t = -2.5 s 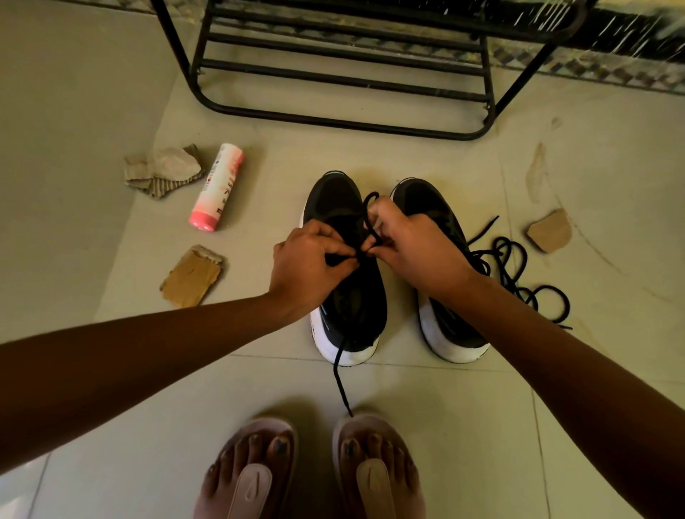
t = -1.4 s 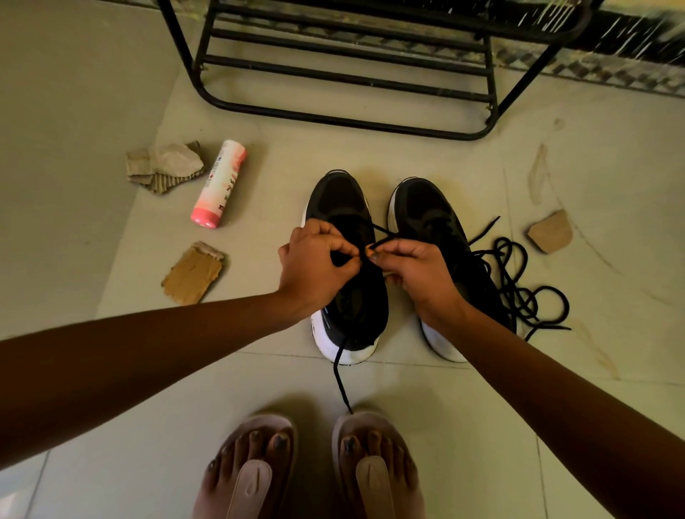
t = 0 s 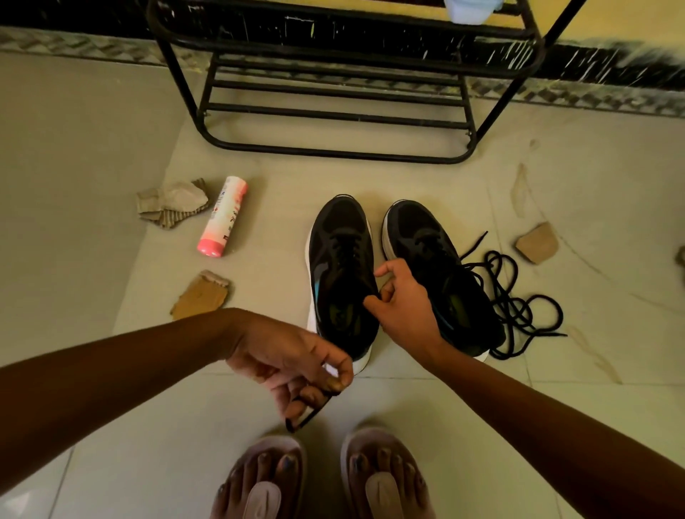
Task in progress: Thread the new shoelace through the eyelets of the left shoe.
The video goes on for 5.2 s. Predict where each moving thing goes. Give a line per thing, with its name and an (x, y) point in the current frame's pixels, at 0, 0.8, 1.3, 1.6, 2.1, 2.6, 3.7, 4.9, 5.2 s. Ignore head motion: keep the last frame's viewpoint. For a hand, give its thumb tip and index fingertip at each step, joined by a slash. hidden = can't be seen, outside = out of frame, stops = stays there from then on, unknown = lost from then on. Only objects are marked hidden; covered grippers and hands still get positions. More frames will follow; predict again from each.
black sneaker with white sole: (341, 280) (344, 288) (349, 287) (352, 284) (357, 282) stops
black shoelace of the sneaker: (345, 280) (339, 249) (359, 264) (359, 268) (350, 246) (354, 234) (360, 238) (347, 264) (345, 259)
left hand: (341, 384)/(343, 385) (356, 174)/(359, 177) (345, 302)/(335, 272) (357, 278)/(345, 252) (327, 248)/(316, 261) (344, 231)/(342, 253) (356, 241)/(370, 231) (280, 252)/(282, 251) (313, 264)/(323, 237)
right hand: (366, 292)/(375, 271) (335, 288)/(347, 260) (381, 249)/(367, 256) (391, 239)/(374, 262) (413, 235)/(392, 241) (378, 221)/(368, 227) (372, 238)/(359, 233) (408, 270)/(422, 290) (399, 257)/(403, 221)

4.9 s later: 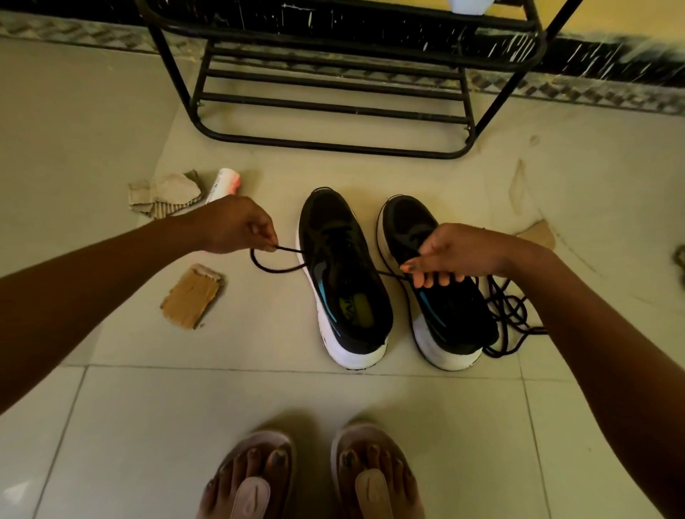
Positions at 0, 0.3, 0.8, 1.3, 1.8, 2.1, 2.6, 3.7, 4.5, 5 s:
black sneaker with white sole: (344, 278) (344, 278) (344, 278) (344, 278) (344, 278) (344, 278) (344, 278) (344, 278) (328, 284) (334, 285)
black shoelace of the sneaker: (340, 259) (339, 254) (342, 257) (333, 255) (336, 260) (331, 260) (338, 256) (330, 269) (329, 262) (329, 262)
left hand: (273, 246)/(276, 245) (306, 259)/(317, 231) (316, 247)/(316, 250) (326, 230)/(327, 246) (340, 242)/(363, 260) (330, 244)/(354, 255) (356, 274)/(353, 275) (292, 285)/(275, 261) (339, 316)/(313, 269) (334, 314)/(322, 292)
right hand: (402, 267)/(416, 287) (394, 252)/(399, 217) (375, 287)/(372, 276) (372, 293)/(362, 291) (350, 251)/(343, 250) (345, 243)/(347, 239) (350, 247)/(351, 240) (382, 266)/(386, 260) (425, 260)/(432, 231) (447, 307)/(445, 264)

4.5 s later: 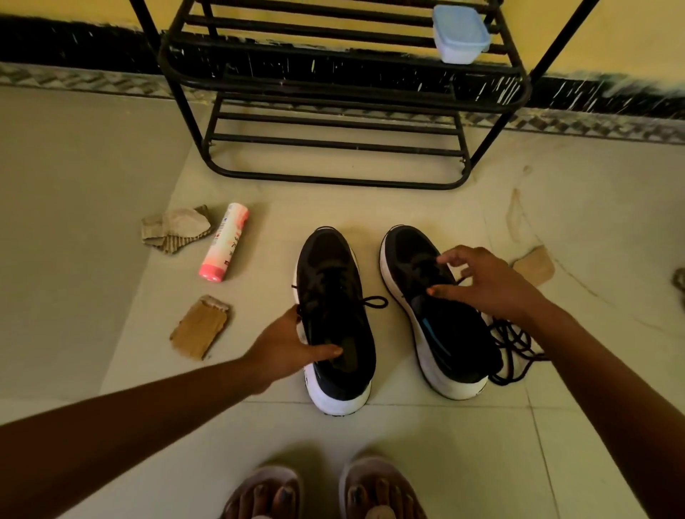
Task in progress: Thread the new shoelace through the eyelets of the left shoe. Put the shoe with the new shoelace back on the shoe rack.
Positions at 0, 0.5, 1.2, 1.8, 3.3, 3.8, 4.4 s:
black sneaker with white sole: (335, 319) (339, 318) (338, 312) (338, 188) outside outside outside
black sneaker with white sole: (437, 311) (429, 312) (402, 316) (453, 216) outside outside outside
left hand: (344, 346)/(318, 299) (339, 343)/(327, 321) (323, 329)/(322, 308) (313, 226)/(324, 190) outside outside outside
right hand: (427, 289)/(433, 261) (451, 335)/(447, 292) (419, 344)/(420, 339) (478, 245)/(479, 251) outside outside outside

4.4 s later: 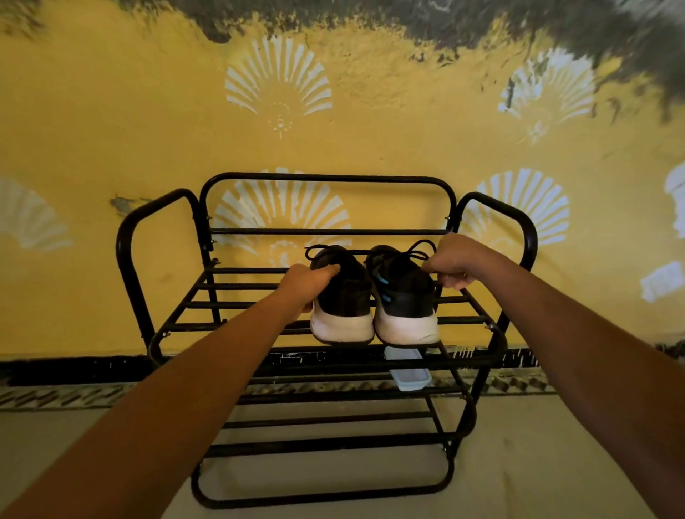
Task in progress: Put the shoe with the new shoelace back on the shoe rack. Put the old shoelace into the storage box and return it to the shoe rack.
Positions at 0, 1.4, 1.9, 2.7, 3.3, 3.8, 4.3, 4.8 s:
black sneaker with white sole: (342, 294) (342, 347) stops
black sneaker with white sole: (402, 295) (404, 342) stops
small white plastic box: (411, 380) (411, 380) (411, 380) (403, 387) outside outside outside outside
light blue plastic lid: (407, 365) (407, 365) (407, 365) (401, 369) outside outside outside outside
left hand: (338, 264)/(327, 281) outside (374, 484)/(380, 458) (406, 399)/(390, 361) outside outside outside outside
right hand: (424, 271)/(439, 277) outside (423, 493)/(412, 465) (417, 384)/(411, 380) outside outside outside outside

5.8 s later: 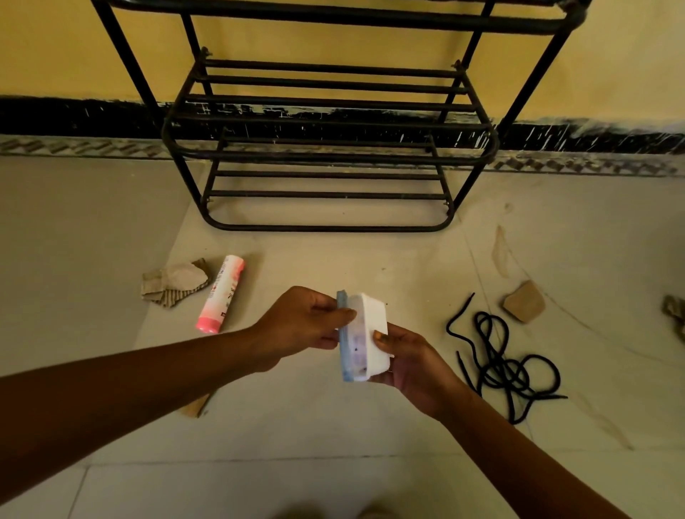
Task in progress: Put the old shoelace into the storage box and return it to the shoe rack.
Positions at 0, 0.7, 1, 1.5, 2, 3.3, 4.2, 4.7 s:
loose black shoelace: (503, 366) (503, 366) (503, 366) (503, 366) (489, 364) (372, 353) (377, 371) (384, 376)
small white plastic box: (370, 336) (377, 356) (371, 369) (379, 379) stops
light blue plastic lid: (346, 336) (320, 367) (323, 378) (323, 394) stops
left hand: (352, 313)/(351, 312) (316, 355)/(317, 339) (305, 364)/(304, 348) (328, 369)/(346, 358) (415, 351)/(432, 351) (373, 352)/(373, 338) (359, 364)/(354, 357) (360, 350)/(364, 349)
right hand: (362, 339)/(348, 325) (383, 356)/(384, 352) (378, 360)/(385, 353) (401, 348)/(405, 339) (467, 352)/(500, 334) (395, 342)/(394, 339) (400, 365)/(403, 350) (409, 396)/(404, 373)

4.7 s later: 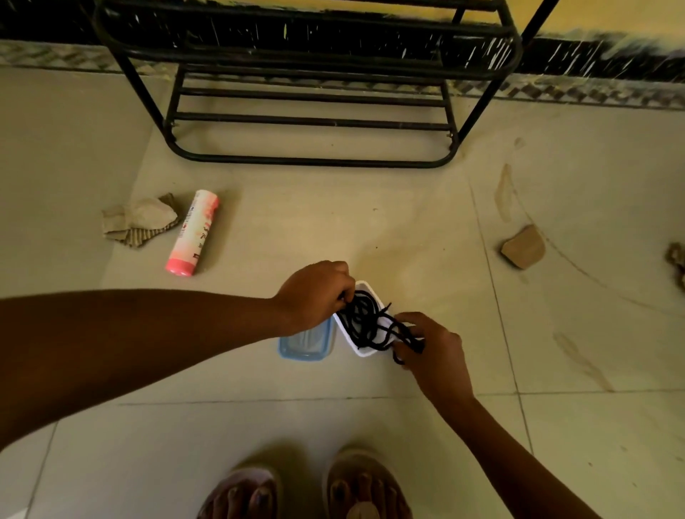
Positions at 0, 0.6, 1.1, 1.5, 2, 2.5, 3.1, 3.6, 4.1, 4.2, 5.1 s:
loose black shoelace: (371, 321) (375, 310) (367, 303) (368, 305) (367, 310) (364, 315) (356, 324) (355, 321) (366, 324) stops
small white plastic box: (363, 320) (370, 310) (366, 305) (370, 307) (367, 310) (362, 316) (363, 320) (363, 320) (370, 327) stops
left hand: (346, 295)/(350, 295) (353, 296)/(352, 298) (353, 294)/(357, 277) (361, 306)/(367, 299) (373, 337)/(359, 307) (357, 301)/(351, 283) (348, 312)/(341, 304) (354, 300)/(343, 300) (361, 341)/(354, 316) (360, 335)/(361, 320) (361, 309)/(354, 311)
right hand: (395, 342)/(392, 320) (403, 305)/(395, 294) (375, 335)/(370, 325) (383, 322)/(377, 330) (384, 315)/(380, 312) (371, 352)/(378, 328) (357, 341)/(353, 330) (371, 330)/(372, 325) (387, 354)/(383, 351) (390, 356)/(384, 353) (387, 346)/(379, 336)

